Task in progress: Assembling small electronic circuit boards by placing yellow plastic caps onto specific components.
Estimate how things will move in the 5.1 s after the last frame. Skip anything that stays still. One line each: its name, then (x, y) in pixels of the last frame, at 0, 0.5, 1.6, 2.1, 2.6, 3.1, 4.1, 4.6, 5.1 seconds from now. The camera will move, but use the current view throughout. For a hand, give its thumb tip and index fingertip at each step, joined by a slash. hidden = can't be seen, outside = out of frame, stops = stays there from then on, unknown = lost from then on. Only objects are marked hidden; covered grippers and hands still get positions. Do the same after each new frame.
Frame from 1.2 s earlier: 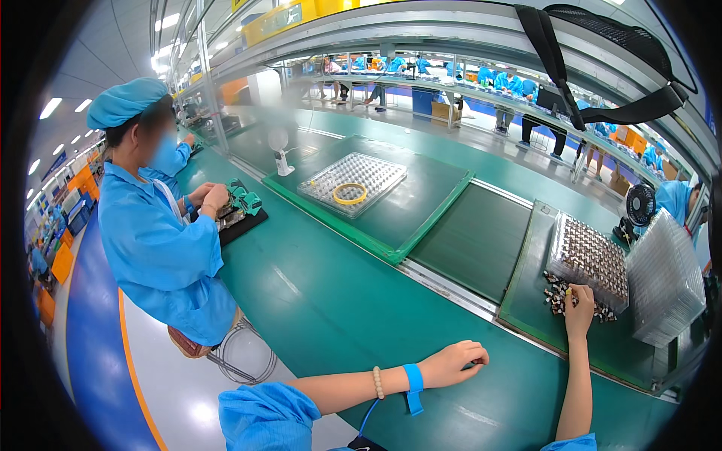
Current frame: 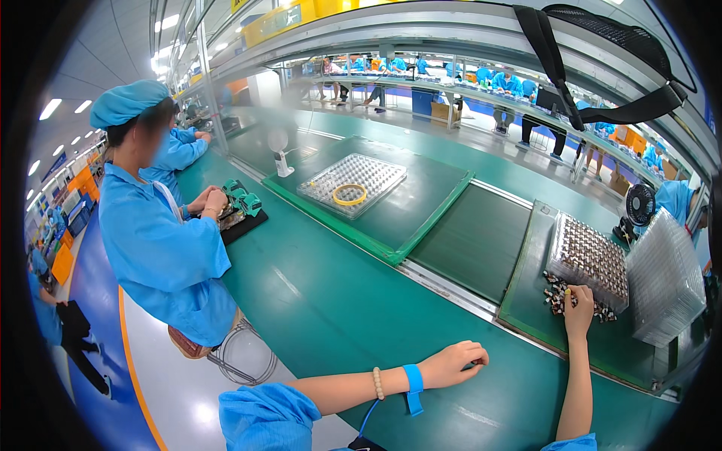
black mat: (233, 219) (233, 219) (349, 318) (423, 362) (469, 391) stops
circuit board with green bracket: hidden (224, 202) (224, 202) (224, 202) (224, 202) (441, 352) (433, 358) stops
small ribbon-cable component: hidden hidden (576, 293) (591, 299) (575, 335) (512, 330) (462, 337) stops
left hand: (478, 367)/(481, 364) (479, 367)/(482, 364) (287, 259)/(286, 257) (349, 315)/(344, 302) (434, 353)/(422, 332) (450, 349)/(442, 333) (453, 343)/(446, 331) stops
right hand: (570, 293)/(571, 289) (570, 293)/(570, 289) (576, 292)/(577, 289) (593, 301)/(591, 295) (573, 344)/(576, 330) (519, 331)/(515, 322) (471, 343)/(466, 334) (468, 346)/(463, 339) (463, 347)/(459, 335)

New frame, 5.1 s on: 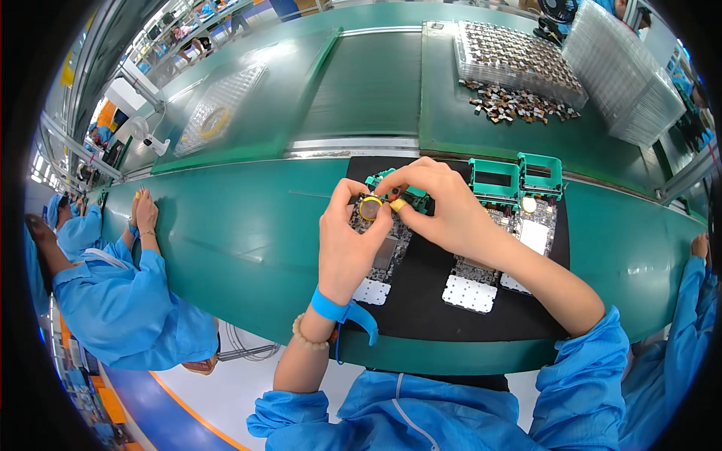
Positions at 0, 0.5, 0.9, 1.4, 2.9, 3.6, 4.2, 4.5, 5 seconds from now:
circuit board with green bracket: (481, 242) (481, 242) (481, 242) (481, 242) (461, 240) (453, 233) (464, 224) stops
circuit board with green bracket: (532, 225) (532, 225) (532, 225) (532, 225) (532, 225) (532, 225) (532, 225) (532, 225) (521, 237)
small ribbon-cable component: hidden hidden hidden (485, 146) (476, 195) hidden hidden hidden hidden
small ribbon-cable component: hidden hidden hidden hidden hidden hidden (510, 113) (549, 168) (568, 188)
left hand: (385, 207)/(368, 199) (379, 211)/(362, 205) (374, 206)/(347, 199) (478, 239)/(451, 218) (465, 208)/(450, 201) (460, 219)/(437, 199) (516, 245)/(495, 228) (528, 239)/(509, 212) (529, 219)/(522, 199)
right hand: (401, 206)/(386, 194) (408, 181)/(396, 153) (470, 110)/(471, 106) (492, 142)/(479, 130) (479, 208)/(473, 191) (504, 123)/(497, 113) (518, 119)/(517, 114) (553, 175)/(547, 167) (577, 192)/(570, 179)

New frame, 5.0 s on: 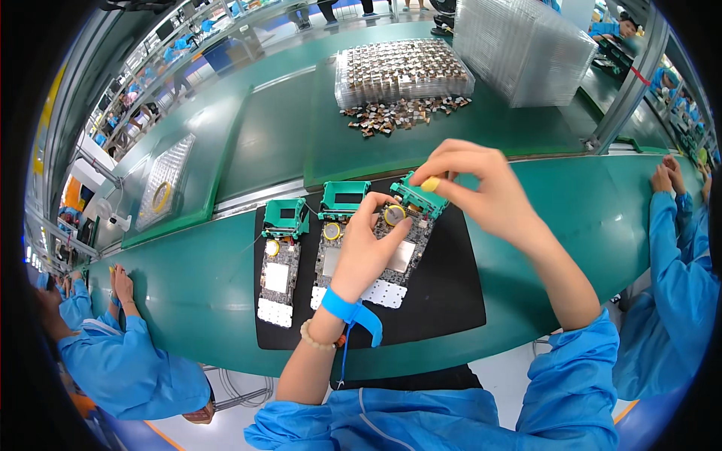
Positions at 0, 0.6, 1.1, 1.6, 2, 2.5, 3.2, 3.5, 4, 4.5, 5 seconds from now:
black mat: (368, 266) (368, 266) (368, 266) (368, 266) (368, 266) (413, 260) (662, 219) stops
circuit board with green bracket: (402, 241) (397, 243) (398, 243) (397, 245) (628, 221) (628, 221) (628, 221) (628, 221) hidden hidden hidden
small ribbon-cable component: (417, 184) (400, 202) (399, 205) (402, 205) hidden hidden hidden hidden hidden hidden hidden
left hand: (408, 222)/(398, 205) (396, 218)/(386, 207) (397, 218)/(387, 206) (397, 215)/(386, 210) (375, 263)/(364, 240) (297, 258)/(294, 249) (488, 253)/(493, 235) (300, 211)/(298, 213) (331, 213)/(323, 210) (339, 217)/(331, 212) (333, 224)/(327, 216)
right hand: (431, 184)/(418, 174) (410, 204)/(405, 198) (407, 208)/(399, 197) (406, 218)/(391, 202) (473, 219)/(464, 174) (574, 280)/(574, 253) (542, 275)/(536, 259) (374, 219)/(368, 218) (348, 213)/(341, 206) (351, 212)/(342, 203) (341, 218)/(331, 210)

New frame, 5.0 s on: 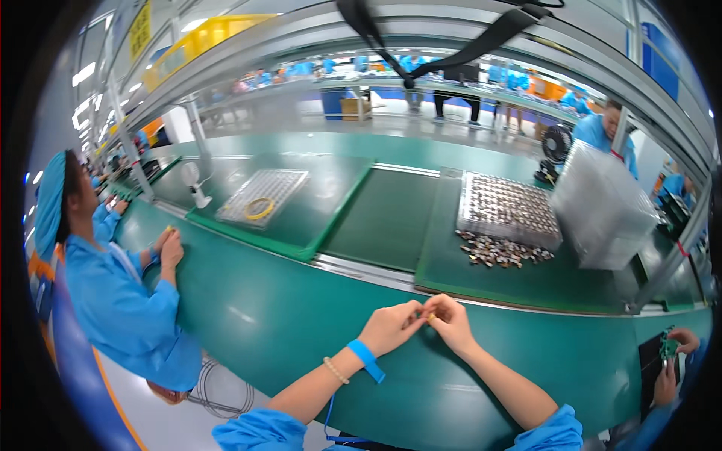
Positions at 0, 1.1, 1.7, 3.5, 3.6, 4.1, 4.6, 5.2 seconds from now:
right hand: (429, 317)/(425, 309) (426, 319)/(422, 310) (426, 320)/(421, 311) (424, 319)/(420, 311) (424, 319)/(421, 311) (429, 315)/(426, 310) (436, 314)/(434, 308) (538, 214)/(552, 205)

